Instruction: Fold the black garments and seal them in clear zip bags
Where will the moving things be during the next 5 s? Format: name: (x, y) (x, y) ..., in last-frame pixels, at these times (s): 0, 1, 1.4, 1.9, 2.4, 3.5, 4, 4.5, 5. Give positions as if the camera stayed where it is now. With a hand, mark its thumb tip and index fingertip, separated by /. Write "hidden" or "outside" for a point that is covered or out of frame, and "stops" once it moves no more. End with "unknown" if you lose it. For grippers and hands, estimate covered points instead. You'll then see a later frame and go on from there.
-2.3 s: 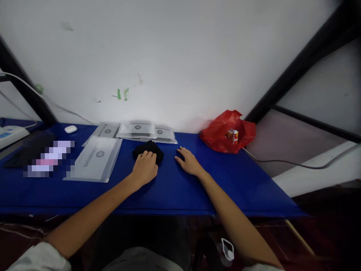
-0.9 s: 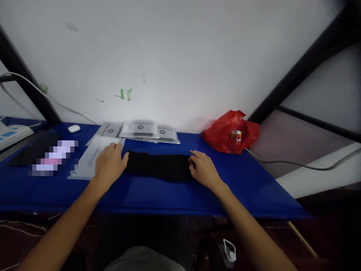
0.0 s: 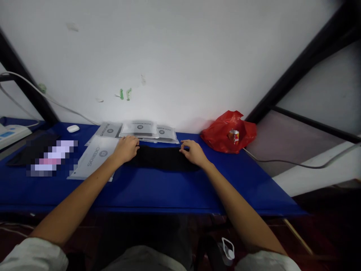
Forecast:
black garment: (162, 158) (156, 157) (157, 165) stops
left hand: (137, 146)/(138, 147) (139, 161)/(139, 161) (135, 170)/(136, 171) (143, 152)/(141, 145) (144, 154)/(141, 145) (143, 179)/(140, 161) (140, 189)/(141, 173) (118, 186)/(136, 172) (136, 179)/(142, 172)
right hand: (182, 150)/(181, 151) (176, 160)/(174, 160) (189, 179)/(190, 183) (176, 160)/(176, 152) (176, 160)/(176, 152) (175, 176)/(177, 160) (176, 189)/(178, 178) (193, 185)/(179, 176) (183, 184)/(176, 178)

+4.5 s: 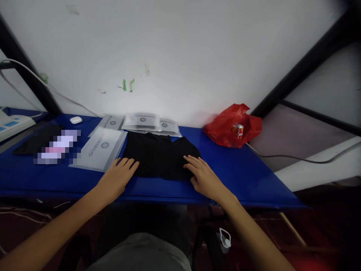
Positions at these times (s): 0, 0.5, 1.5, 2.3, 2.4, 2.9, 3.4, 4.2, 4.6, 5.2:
left hand: (122, 175)/(139, 163) (139, 170)/(145, 163) (128, 171)/(133, 169) (137, 158)/(138, 153) (135, 166)/(138, 158) (129, 161)/(133, 163) (134, 139)/(136, 136) (145, 160)/(142, 155) (138, 156)/(133, 157) (128, 136)/(125, 136)
right hand: (195, 177)/(182, 168) (186, 175)/(178, 169) (188, 171)/(185, 170) (180, 162)/(180, 158) (182, 171)/(181, 161) (192, 165)/(186, 164) (186, 143)/(184, 139) (183, 150)/(182, 143) (183, 149)/(183, 144) (174, 151)/(172, 148)

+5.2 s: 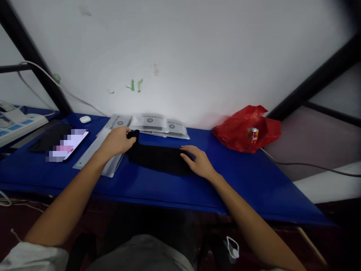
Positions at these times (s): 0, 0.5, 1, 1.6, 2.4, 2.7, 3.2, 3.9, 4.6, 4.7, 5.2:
black garment: (159, 158) (167, 160) (163, 157) (164, 156) (158, 156) (163, 158) (168, 157) (159, 157) (148, 155) (148, 154) (176, 159)
frosted zip bag with logo: (102, 151) (102, 151) (102, 151) (102, 151) (102, 151) (102, 151) (102, 151) (102, 151) (98, 150) (99, 150) (137, 153)
left hand: (135, 138)/(132, 138) (159, 153)/(157, 150) (145, 152)/(138, 155) (148, 154)/(146, 152) (142, 144)/(145, 140) (152, 148)/(155, 145) (176, 156)/(174, 150) (153, 165)/(157, 159) (118, 159)/(122, 158) (117, 159)/(121, 160) (143, 167)/(146, 169)
right hand: (182, 154)/(179, 151) (177, 159)/(173, 154) (159, 164)/(156, 155) (163, 165)/(159, 155) (180, 160)/(178, 153) (175, 167)/(171, 161) (188, 154)/(182, 151) (172, 160)/(167, 156) (151, 158)/(145, 149) (148, 160)/(144, 152) (173, 162)/(173, 153)

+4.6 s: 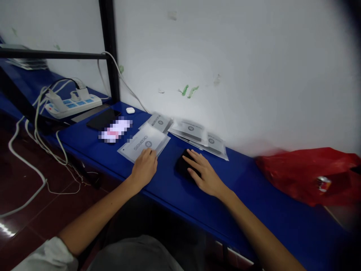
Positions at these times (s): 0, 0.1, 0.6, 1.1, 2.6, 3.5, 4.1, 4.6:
black garment: (189, 165) (190, 165) (217, 179) (259, 209) (239, 191) (230, 193) (230, 188) (214, 180)
frosted zip bag with logo: (144, 145) (145, 144) (179, 160) (217, 172) (207, 163) (207, 158) (211, 162) (207, 158)
left hand: (155, 157)/(157, 157) (154, 157)/(155, 159) (177, 174)/(179, 176) (200, 166)/(202, 171) (187, 163)/(189, 164) (185, 156)/(190, 155) (195, 162)/(192, 165) (200, 160)/(197, 163)
right hand: (188, 169)/(182, 157) (185, 170)/(180, 159) (210, 181)/(209, 170) (216, 192)/(202, 177) (234, 206)/(228, 181) (240, 211)/(220, 184) (224, 194)/(212, 182) (217, 196)/(207, 171)

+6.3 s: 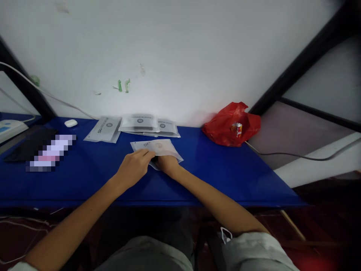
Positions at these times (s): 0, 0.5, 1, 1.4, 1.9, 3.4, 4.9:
black garment: (157, 157) (153, 154) (152, 151) (151, 149) (155, 155) stops
frosted zip bag with logo: (157, 151) (149, 149) (148, 146) (149, 147) (155, 152) (153, 152) (157, 154)
left hand: (147, 156)/(154, 156) (148, 154)/(156, 153) (137, 158)/(146, 156) (137, 161)/(145, 161) (136, 161)/(146, 157) (134, 169)/(144, 167) (134, 156)/(137, 155)

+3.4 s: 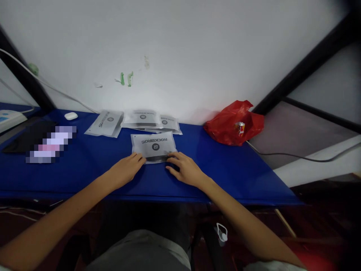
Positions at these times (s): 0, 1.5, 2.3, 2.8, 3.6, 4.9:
black garment: (155, 150) (158, 150) (153, 151) (149, 145) (151, 148) (154, 146)
frosted zip bag with logo: (155, 148) (161, 150) (151, 150) (146, 146) (151, 147) (154, 146)
left hand: (135, 164)/(145, 162) (137, 151)/(140, 150) (141, 152)/(145, 155) (121, 143)/(123, 145) (135, 152)/(141, 154) (132, 145)/(133, 149)
right hand: (167, 167)/(164, 163) (157, 153)/(151, 153) (149, 154)/(144, 154) (167, 151)/(164, 151) (164, 154)/(163, 155) (178, 148)/(177, 152)

